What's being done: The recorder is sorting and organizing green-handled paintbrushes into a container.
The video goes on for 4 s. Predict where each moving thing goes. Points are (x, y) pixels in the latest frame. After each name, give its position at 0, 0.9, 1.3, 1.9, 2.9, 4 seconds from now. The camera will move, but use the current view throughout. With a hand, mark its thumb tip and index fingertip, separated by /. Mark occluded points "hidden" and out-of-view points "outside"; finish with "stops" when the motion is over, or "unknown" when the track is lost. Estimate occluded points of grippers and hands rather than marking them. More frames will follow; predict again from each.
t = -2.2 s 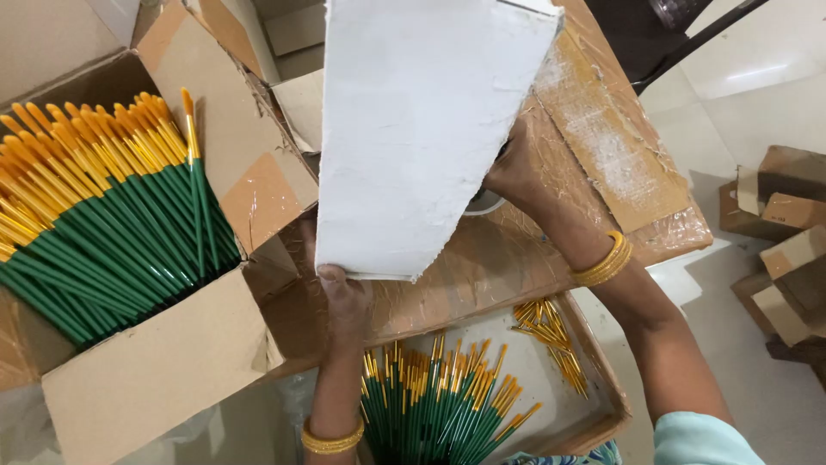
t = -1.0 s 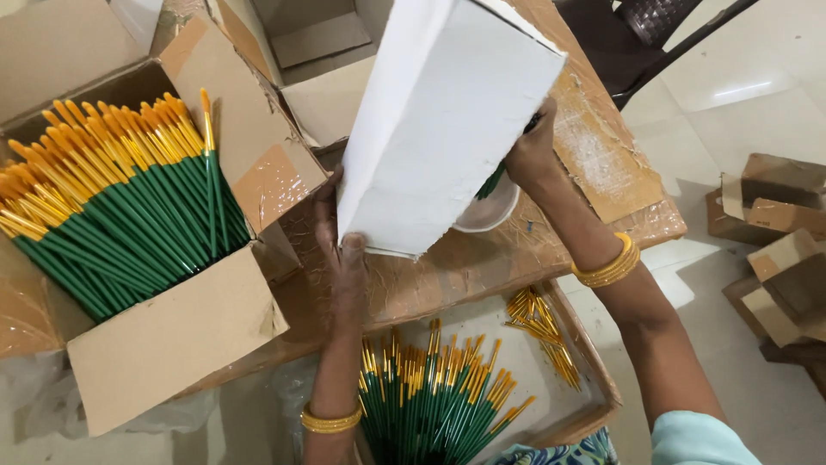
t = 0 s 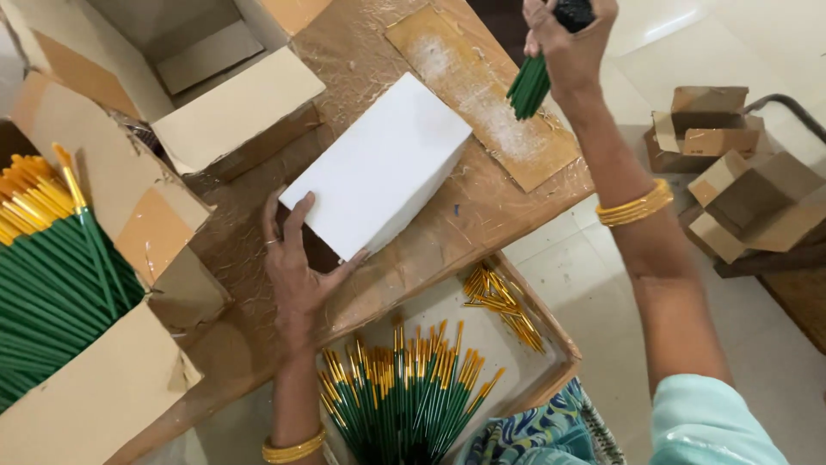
white cardboard box: (377, 168) (325, 205) stops
bundle of green brush handles: (545, 62) (576, 259) (428, 379) (407, 384) (397, 383) (393, 380)
left hand: (369, 251)/(309, 194) (416, 308)/(398, 293) (445, 386)/(450, 383) (428, 397)/(427, 390) (430, 387)/(425, 380) (423, 387)/(420, 377)
right hand: outside/(538, 9) (574, 256)/(584, 254) (452, 456)/(450, 452) (460, 265)/(459, 259) (443, 322)/(443, 327) (444, 310)/(440, 319)

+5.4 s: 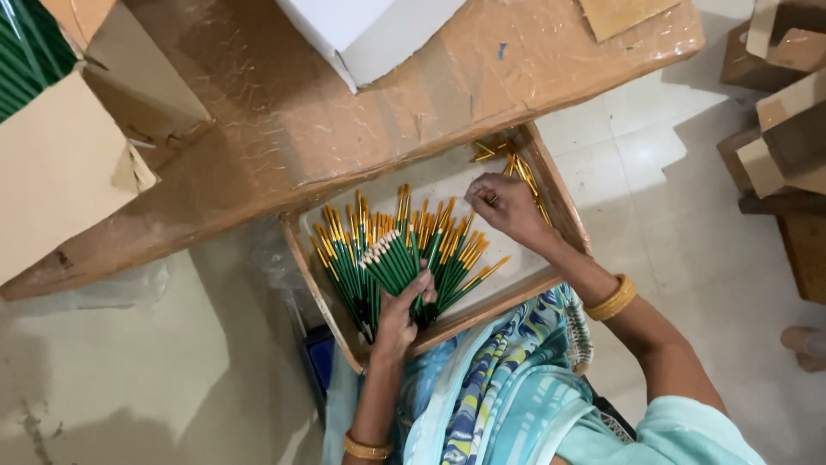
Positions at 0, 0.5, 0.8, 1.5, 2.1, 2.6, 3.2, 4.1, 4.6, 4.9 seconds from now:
bundle of green brush handles: (396, 269) (407, 267) (428, 276) (405, 259) (403, 275) (400, 260) (399, 264) (429, 279) (383, 275) (405, 276)
green paintbrush with gold tip: hidden hidden hidden (446, 247) (388, 233) stops
gold brush tip: (479, 194) (475, 215) hidden hidden hidden hidden hidden hidden hidden hidden
left hand: (427, 277)/(423, 264) (439, 276)/(437, 268) (443, 278)/(434, 271) (437, 271)/(435, 259) (429, 287)/(424, 286) (431, 270)/(425, 256) (428, 270)/(428, 261) (438, 282)/(429, 268) (411, 278)/(409, 271) (421, 287)/(413, 287)
right hand: (474, 197)/(476, 193) (474, 213)/(471, 221) (464, 211)/(460, 221) (469, 204)/(465, 208) (483, 169)/(477, 153) (491, 158)/(480, 140) (464, 187)/(469, 183) (460, 214)/(459, 220) (477, 186)/(479, 180) (504, 162)/(502, 153)

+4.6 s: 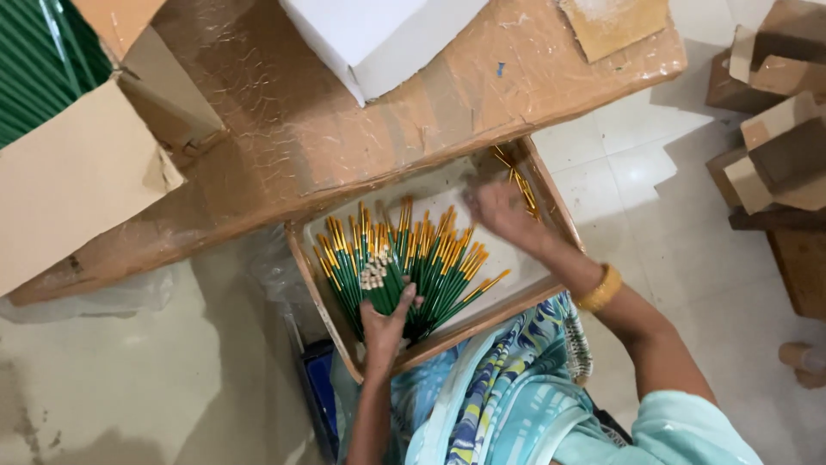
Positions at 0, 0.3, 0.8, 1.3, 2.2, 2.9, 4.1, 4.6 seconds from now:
bundle of green brush handles: (382, 284) (404, 285) (405, 264) (408, 273) (384, 285) (398, 279) (390, 283) (408, 277)
gold brush tip: hidden hidden hidden hidden (464, 180) (463, 224) hidden hidden
left hand: (410, 287)/(408, 280) (419, 296)/(412, 296) (434, 276)/(434, 270) (443, 284)/(435, 273) (414, 291)/(410, 279) (430, 284)/(423, 273) (419, 293)/(416, 279) (439, 283)/(437, 276)
right hand: (473, 199)/(475, 193) (498, 177)/(497, 168) (469, 209)/(466, 212) (473, 212)/(472, 221) (460, 188)/(466, 184) (466, 218)/(462, 227) (478, 182)/(480, 181) (460, 229)/(460, 234)

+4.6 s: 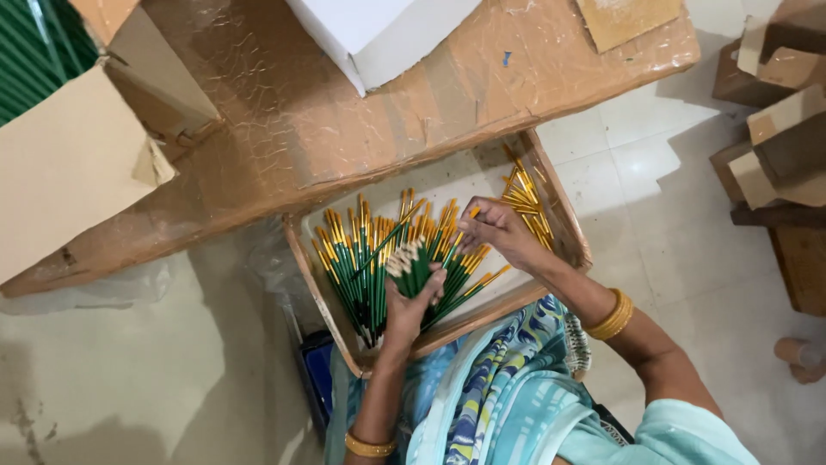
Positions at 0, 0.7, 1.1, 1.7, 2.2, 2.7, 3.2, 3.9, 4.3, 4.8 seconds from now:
bundle of green brush handles: (410, 270) (394, 284) (406, 269) (412, 288) (397, 275) (421, 286) (391, 288) (401, 276) (421, 296) (391, 286)
gold brush tip: hidden (465, 178) (465, 178) (465, 178) (461, 214) (458, 228) hidden hidden hidden hidden
left hand: (442, 276)/(440, 269) (418, 293)/(418, 288) (433, 278)/(433, 270) (427, 292)/(414, 282) (426, 285)/(424, 272) (439, 287)/(432, 277) (413, 298)/(413, 296) (434, 283)/(430, 273) (423, 305)/(413, 285) (423, 291)/(420, 276)
right hand: (464, 223)/(464, 227) (515, 193)/(512, 185) (474, 212)/(470, 216) (460, 207)/(463, 179) (463, 209)/(458, 215) (453, 232)/(456, 235) (494, 171)/(496, 169) (460, 227)/(460, 231) (498, 208)/(490, 203) (474, 202)/(474, 199)

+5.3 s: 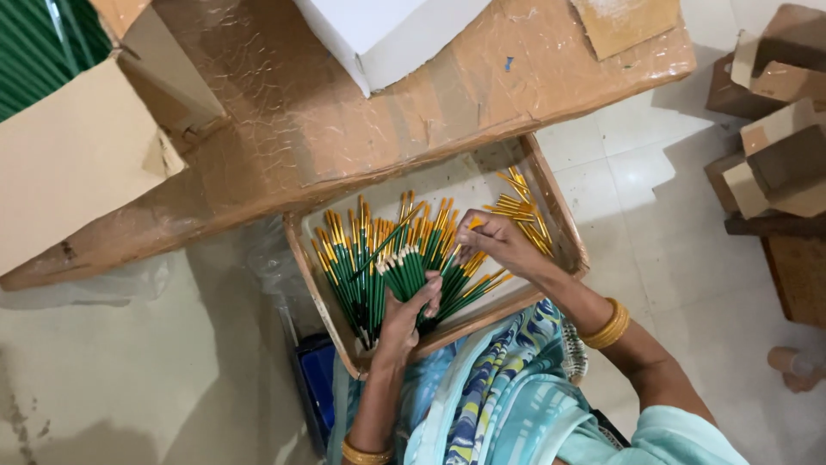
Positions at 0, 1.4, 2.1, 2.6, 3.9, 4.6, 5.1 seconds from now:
bundle of green brush handles: (405, 276) (415, 272) (429, 276) (413, 276) (415, 242) (435, 272) (390, 255)
left hand: (437, 284)/(435, 275) (445, 284)/(443, 272) (449, 282)/(440, 283) (431, 283)/(424, 282) (440, 252)/(442, 240) (430, 287)/(426, 261) (421, 260)/(415, 243)
right hand: (463, 234)/(460, 241) (491, 227)/(487, 234) (481, 239)/(475, 242) (503, 202)/(504, 184) (493, 194)/(484, 197) (485, 209)/(482, 203) (473, 168)/(480, 169)

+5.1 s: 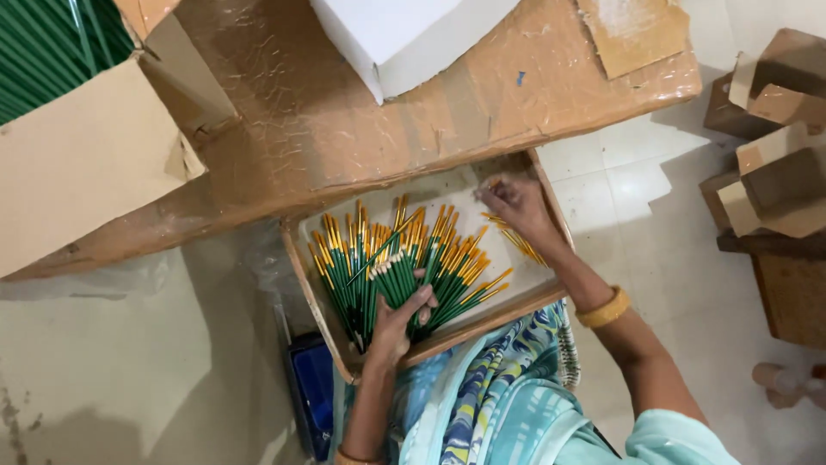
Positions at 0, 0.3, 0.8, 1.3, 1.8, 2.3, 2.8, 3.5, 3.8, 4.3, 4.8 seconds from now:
bundle of green brush handles: (395, 282) (410, 274) (415, 286) (387, 302) (410, 278) (443, 303) (389, 291) (434, 296) (404, 303) (402, 282) (428, 300)
gold brush tip: (490, 191) (478, 226) (471, 242) hidden hidden hidden hidden hidden hidden hidden hidden
gold brush tip: hidden hidden hidden hidden (489, 226) (476, 244) hidden hidden hidden hidden hidden
gold brush tip: hidden hidden hidden hidden hidden hidden hidden hidden hidden (468, 227) (464, 250)
left hand: (426, 289)/(420, 270) (436, 285)/(440, 275) (440, 288)/(440, 282) (405, 309)/(404, 298) (435, 287)/(438, 273) (434, 313)/(441, 284) (411, 299)/(405, 290) (444, 296)/(440, 283) (420, 305)/(412, 299) (428, 292)/(431, 278) (437, 305)/(436, 296)
right hand: (481, 196)/(487, 196) (478, 225)/(476, 230) (466, 249)/(466, 252) (508, 209)/(507, 196) (488, 224)/(484, 228) (469, 247)/(468, 253) (485, 203)/(502, 209) (464, 245)/(465, 250) (497, 194)/(496, 188) (466, 233)/(463, 231) (460, 250)/(460, 256)

